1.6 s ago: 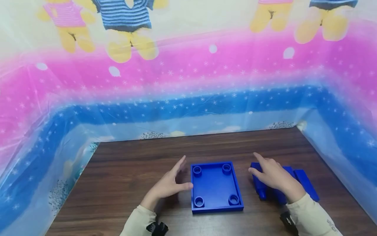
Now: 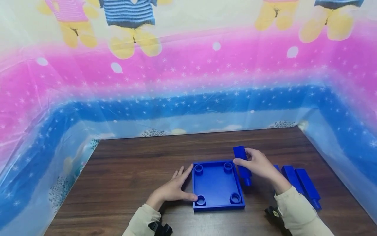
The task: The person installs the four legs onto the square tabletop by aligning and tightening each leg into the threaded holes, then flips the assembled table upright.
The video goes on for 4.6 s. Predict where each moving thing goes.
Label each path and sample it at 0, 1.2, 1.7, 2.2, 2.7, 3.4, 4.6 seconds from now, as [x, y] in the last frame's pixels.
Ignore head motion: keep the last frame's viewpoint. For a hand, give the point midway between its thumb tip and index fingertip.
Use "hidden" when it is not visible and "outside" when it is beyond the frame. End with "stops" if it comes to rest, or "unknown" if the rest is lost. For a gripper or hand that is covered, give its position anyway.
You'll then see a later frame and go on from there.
blue square table leg: [243, 165] [207, 152] [201, 151] [197, 155] [198, 157] stops
right hand: [232, 154] [199, 142] [192, 141] [189, 149] [189, 153] [189, 150] [191, 148]

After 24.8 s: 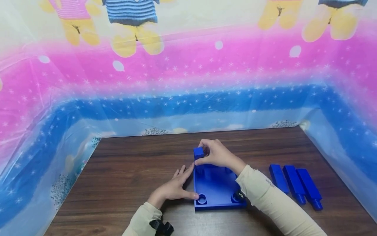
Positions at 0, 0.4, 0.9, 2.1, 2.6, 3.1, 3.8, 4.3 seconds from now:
blue square table leg: [279, 180] [279, 180] [279, 180] [279, 180] [279, 180] [279, 180] [279, 182] [258, 170]
right hand: [193, 156] [194, 156] [192, 155] [191, 155] [219, 139] [254, 145] [262, 169] [247, 155]

